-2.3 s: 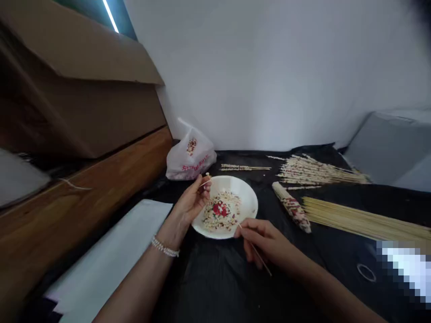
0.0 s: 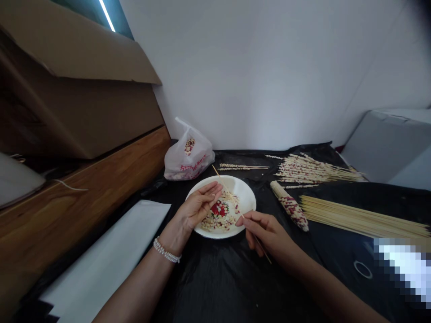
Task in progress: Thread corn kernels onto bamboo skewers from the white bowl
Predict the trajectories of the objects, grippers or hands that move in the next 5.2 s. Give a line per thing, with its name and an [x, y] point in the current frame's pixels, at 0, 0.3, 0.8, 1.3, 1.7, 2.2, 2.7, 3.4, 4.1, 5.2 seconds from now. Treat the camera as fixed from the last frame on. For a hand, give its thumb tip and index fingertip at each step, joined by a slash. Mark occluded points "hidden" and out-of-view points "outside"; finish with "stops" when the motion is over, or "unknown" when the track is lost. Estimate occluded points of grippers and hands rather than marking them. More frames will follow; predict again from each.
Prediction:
bamboo skewer: [241, 214] [241, 214] [240, 221] [237, 226] [237, 227] [237, 227] [236, 228] [236, 226] [236, 226] [242, 213]
corn kernel: hidden [216, 184] [207, 178] [204, 179] [204, 179] [203, 178] [204, 179] [203, 176] [205, 179] hidden
left hand: [217, 199]/[217, 182] [212, 190]/[212, 179] [205, 184]/[201, 176] [203, 181]/[199, 175] [204, 180]/[200, 175] [204, 180]/[200, 175] [206, 181]/[203, 176] [201, 177]/[204, 176] [203, 180]/[204, 177] [226, 202]/[229, 202]
right hand: [240, 219]/[235, 226] [240, 218]/[235, 227] [239, 225]/[235, 236] [236, 231]/[233, 242] [235, 230]/[234, 242] [235, 229]/[233, 240] [234, 231]/[231, 242] [235, 229]/[232, 240] [235, 230]/[232, 239] [242, 218]/[236, 224]

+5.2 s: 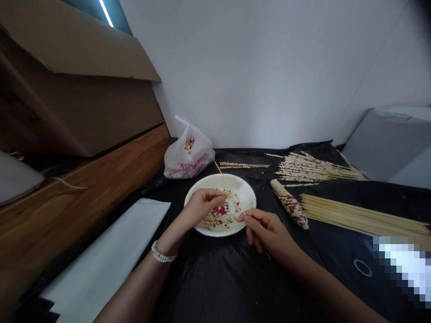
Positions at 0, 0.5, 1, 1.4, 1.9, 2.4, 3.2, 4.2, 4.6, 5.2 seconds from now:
bamboo skewer: [242, 211] [242, 212] [240, 214] [238, 223] [237, 226] [237, 227] [236, 223] [237, 220] [238, 217] [240, 213]
corn kernel: hidden hidden hidden [209, 181] [204, 177] [204, 177] [206, 174] [218, 187] hidden hidden
left hand: [226, 200]/[229, 200] [212, 224]/[216, 219] [221, 196]/[222, 194] [210, 185]/[211, 179] [203, 181]/[201, 174] [205, 179]/[201, 174] [202, 176]/[205, 176] [218, 188]/[215, 189] [229, 199]/[227, 199] [219, 202]/[222, 186]
right hand: [242, 216]/[236, 223] [240, 216]/[235, 224] [239, 219]/[234, 227] [237, 227]/[233, 238] [235, 229]/[233, 241] [235, 230]/[233, 242] [234, 227]/[232, 238] [234, 227]/[236, 239] [235, 223]/[235, 233] [238, 220]/[236, 227]

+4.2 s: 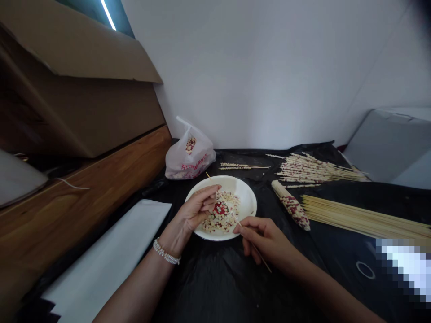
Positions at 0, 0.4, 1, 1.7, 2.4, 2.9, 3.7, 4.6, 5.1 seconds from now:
bamboo skewer: [238, 221] [239, 218] [241, 214] [241, 214] [240, 215] [239, 215] [236, 229] stops
corn kernel: hidden hidden hidden hidden [215, 185] [212, 182] [203, 180] stops
left hand: [219, 189]/[216, 190] [230, 200]/[228, 200] [220, 203]/[223, 187] [218, 193]/[220, 191] [211, 190]/[213, 183] [207, 189]/[208, 179] [203, 183]/[203, 177] [206, 181]/[206, 178] [206, 181]/[206, 176]
right hand: [235, 228]/[237, 240] [236, 224]/[236, 234] [239, 221]/[237, 228] [238, 221]/[238, 230] [238, 221]/[237, 230] [237, 222]/[237, 232] [232, 234]/[233, 245] stops

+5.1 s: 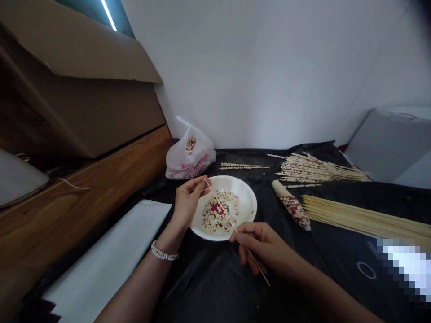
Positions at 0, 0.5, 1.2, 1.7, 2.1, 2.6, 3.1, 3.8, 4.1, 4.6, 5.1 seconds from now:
bamboo skewer: [236, 231] [236, 229] [237, 225] [238, 221] [240, 217] [240, 217] [239, 217] [239, 218] [238, 218] [238, 219] [235, 230]
corn kernel: hidden hidden hidden hidden hidden hidden hidden hidden hidden [218, 192] [201, 181]
left hand: [206, 181]/[206, 176] [200, 180]/[203, 177] [211, 185]/[212, 184] [222, 195]/[222, 196] [227, 198]/[228, 202] [219, 220]/[221, 215] [220, 221]/[222, 219] [218, 222]/[220, 222] [217, 222]/[220, 223] [219, 197]/[220, 194] [203, 181]/[202, 177]
right hand: [233, 235]/[232, 244] [233, 235]/[232, 245] [234, 231]/[234, 243] [235, 228]/[235, 239] [237, 224]/[236, 233] [237, 223]/[236, 232] [236, 226]/[235, 233] [236, 227]/[235, 234] [235, 226]/[234, 233] [236, 227]/[234, 236] [231, 235]/[229, 245]

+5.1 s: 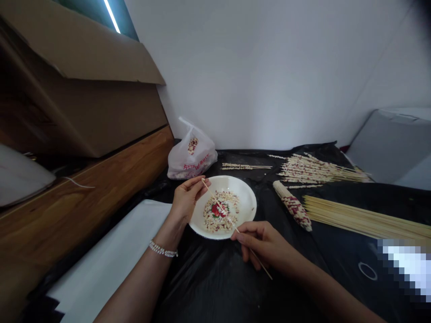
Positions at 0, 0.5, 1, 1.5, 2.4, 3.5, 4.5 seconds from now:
bamboo skewer: [236, 229] [236, 229] [236, 231] [237, 232] [237, 231] [241, 218] [240, 219]
left hand: [204, 181]/[204, 177] [205, 181]/[204, 178] [206, 181]/[204, 179] [208, 181]/[206, 180] [206, 181]/[207, 183] [227, 198]/[227, 206] [224, 209]/[225, 210]
right hand: [232, 234]/[231, 244] [233, 234]/[231, 244] [232, 235]/[230, 244] [233, 237]/[230, 245] [234, 234]/[230, 245] [237, 226]/[239, 236] [236, 225]/[235, 234]

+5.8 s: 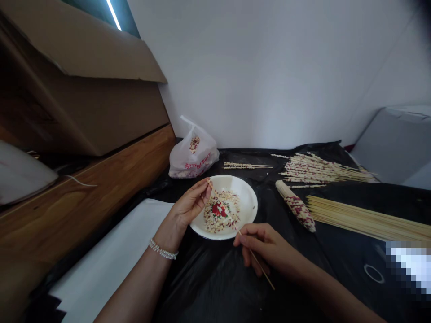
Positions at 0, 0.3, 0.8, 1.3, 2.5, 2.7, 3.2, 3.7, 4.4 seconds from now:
bamboo skewer: [239, 232] [239, 233] [239, 233] [239, 234] [239, 230] [238, 230] [239, 225] stops
corn kernel: [209, 181] [209, 181] [207, 179] [207, 180] [204, 178] [206, 180] [221, 192] hidden hidden
left hand: [207, 187]/[207, 180] [207, 186]/[208, 179] [203, 184]/[205, 177] [205, 183]/[207, 178] [201, 179]/[206, 178] [204, 183]/[206, 179] [221, 195]/[222, 192] [218, 191]/[221, 186] [205, 183]/[208, 188]
right hand: [236, 237]/[235, 248] [235, 236]/[234, 247] [235, 237]/[235, 249] [235, 238]/[234, 250] [236, 235]/[234, 246] [235, 236]/[233, 248] [237, 231]/[234, 241] stops

